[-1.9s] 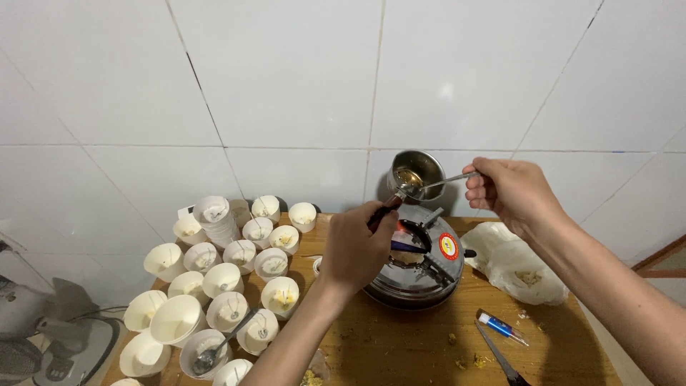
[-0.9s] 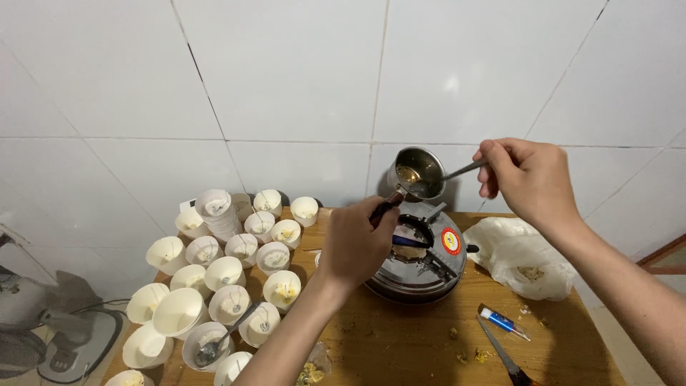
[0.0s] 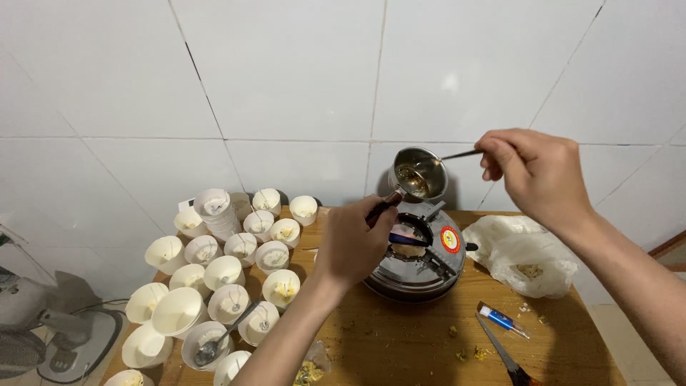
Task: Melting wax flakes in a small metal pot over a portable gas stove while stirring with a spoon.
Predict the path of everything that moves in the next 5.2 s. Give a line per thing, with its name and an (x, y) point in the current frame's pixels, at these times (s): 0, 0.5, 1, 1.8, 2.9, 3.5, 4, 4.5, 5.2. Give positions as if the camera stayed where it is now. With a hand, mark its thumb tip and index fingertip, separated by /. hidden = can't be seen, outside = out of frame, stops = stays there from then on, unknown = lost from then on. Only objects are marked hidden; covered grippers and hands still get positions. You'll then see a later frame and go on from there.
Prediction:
small metal pot with dark red handle: (419, 176) (420, 179) (419, 181) (413, 188) (417, 203) (415, 204) (418, 201) (419, 204) (421, 208)
metal spoon: (456, 157) (450, 173) (458, 148) (443, 188) (445, 201) (448, 202) (444, 192) (449, 204) (451, 185)
left hand: (391, 210)/(390, 232) (393, 212)/(402, 218) (393, 217)/(398, 226) (389, 239)/(392, 240) (397, 255)/(396, 261) (395, 257)/(393, 259) (397, 248)/(399, 247) (401, 261)/(400, 256) (400, 257)/(405, 260)
right hand: (490, 140)/(478, 152) (493, 148)/(483, 161) (503, 127)/(487, 145) (475, 164)/(461, 181) (478, 177)/(469, 191) (469, 177)/(462, 200) (471, 169)/(463, 179) (475, 179)/(467, 193) (485, 174)/(476, 192)

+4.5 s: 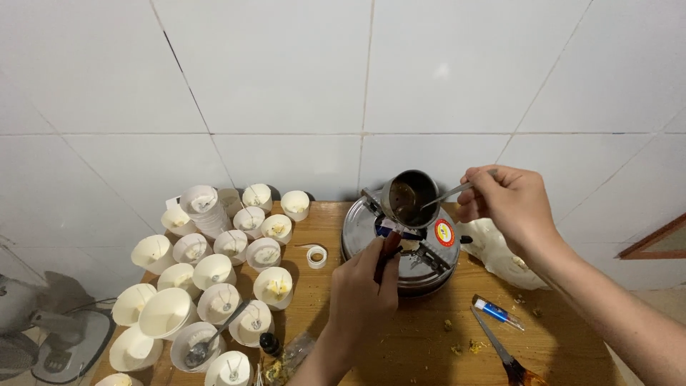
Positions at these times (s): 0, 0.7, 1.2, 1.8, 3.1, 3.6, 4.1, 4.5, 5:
small metal pot with dark red handle: (412, 199) (414, 203) (411, 199) (414, 203) (422, 215) (421, 213) (410, 201) (403, 196) (409, 199)
metal spoon: (443, 198) (444, 180) (444, 188) (449, 183) (456, 200) (444, 198) (445, 196) (438, 188) (428, 178)
left hand: (394, 258)/(393, 253) (393, 255)/(398, 257) (393, 254)/(393, 257) (394, 254)/(400, 258) (396, 264)/(403, 255) (394, 256)/(401, 242) (385, 241)/(395, 238) (380, 237)/(389, 233) (383, 240)/(390, 228)
right hand: (469, 172)/(461, 186) (479, 168)/(470, 186) (481, 167)/(473, 177) (480, 173)/(469, 181) (478, 186)/(474, 194) (463, 187)/(449, 199) (464, 180)/(457, 194) (456, 176)/(448, 188) (457, 172)/(443, 178)

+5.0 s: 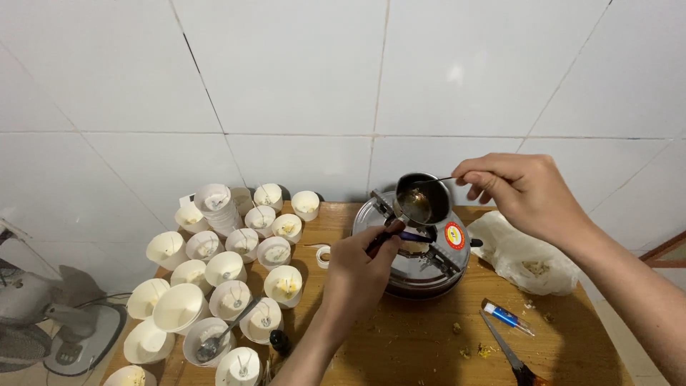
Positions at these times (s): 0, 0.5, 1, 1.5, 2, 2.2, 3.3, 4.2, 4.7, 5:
small metal pot with dark red handle: (421, 200) (420, 200) (426, 204) (428, 206) (423, 205) (420, 203) (405, 207) (408, 214) (413, 216) (415, 217)
metal spoon: (441, 179) (451, 194) (453, 188) (450, 193) (454, 187) (447, 198) (443, 194) (443, 213) (451, 193) (470, 171)
left hand: (395, 240)/(401, 228) (394, 239)/(401, 228) (398, 244)/(405, 243) (398, 245)/(408, 242) (399, 244)/(406, 237) (397, 242)/(406, 234) (384, 255)/(388, 263) (386, 266)/(386, 266) (389, 262)/(396, 251) (388, 257)/(398, 246)
right hand: (470, 174)/(455, 180) (468, 179)/(453, 191) (476, 177)/(464, 181) (468, 179)/(454, 194) (476, 173)/(466, 183) (467, 183)/(453, 196) (480, 182)/(474, 189) (471, 197)/(458, 209) (490, 176)/(479, 184) (514, 152)/(498, 166)

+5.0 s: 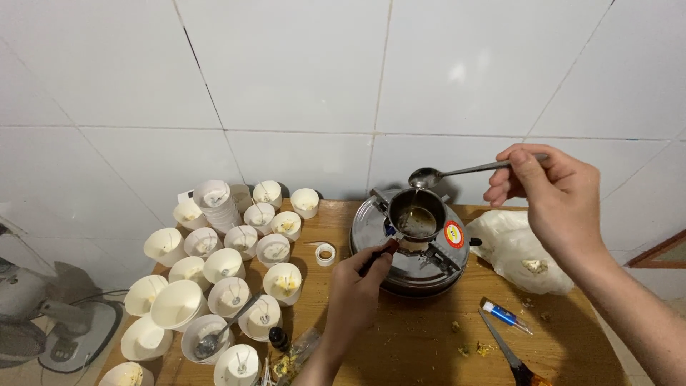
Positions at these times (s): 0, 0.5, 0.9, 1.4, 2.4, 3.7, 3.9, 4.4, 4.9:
metal spoon: (472, 169) (450, 205) (456, 206) (449, 199) (447, 182) (447, 189) (448, 205) (454, 181) (481, 157)
left hand: (388, 255)/(398, 244) (393, 261)/(399, 248) (396, 267)/(396, 255) (397, 263)/(404, 250) (396, 245)/(403, 232) (393, 251)/(402, 238) (393, 252)/(396, 246) (393, 256)/(391, 256) (394, 262)/(395, 247)
right hand: (516, 152)/(500, 165) (476, 203)/(453, 202) (482, 186)/(469, 199) (492, 182)/(478, 190) (472, 172)/(459, 180) (478, 186)/(460, 187) (475, 183)/(463, 197) (497, 168)/(484, 174) (529, 142)/(512, 152)

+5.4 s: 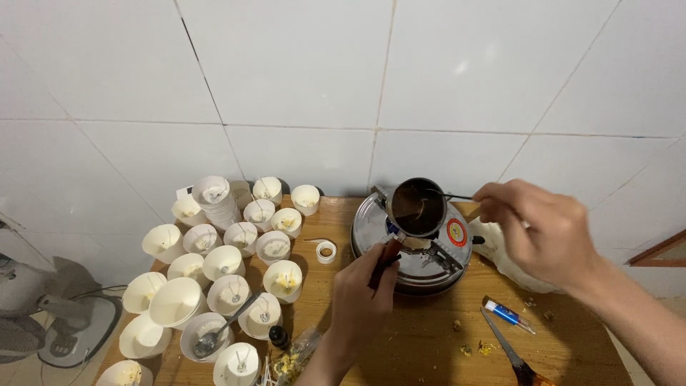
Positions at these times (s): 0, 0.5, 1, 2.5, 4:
small metal pot with dark red handle: (418, 208) (426, 207) (422, 205) (425, 210) (423, 238)
metal spoon: (457, 196) (454, 194) (454, 197) (443, 190) (447, 230)
left hand: (393, 264)/(395, 259) (404, 251)/(411, 242) (396, 239)/(399, 257) (397, 242)/(405, 252) (405, 275)/(414, 275)
right hand: (504, 199)/(481, 196) (497, 182)/(481, 187) (473, 177)/(462, 190) (466, 182)/(444, 191) (467, 223)/(462, 213)

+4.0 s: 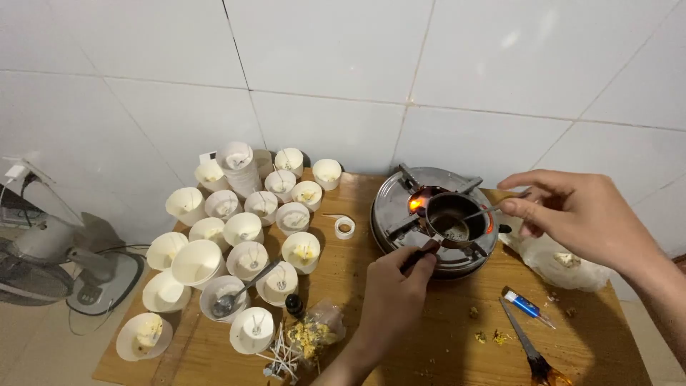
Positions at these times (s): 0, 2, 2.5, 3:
small metal pot with dark red handle: (453, 219) hidden hidden (389, 286)
metal spoon: (479, 212) (402, 293) stops
white paper cup with wick: (252, 330) (252, 330) (259, 325) (382, 354)
right hand: (503, 206)/(498, 196) (271, 366)/(262, 348) (274, 347)/(280, 359) (411, 385)/(403, 381)

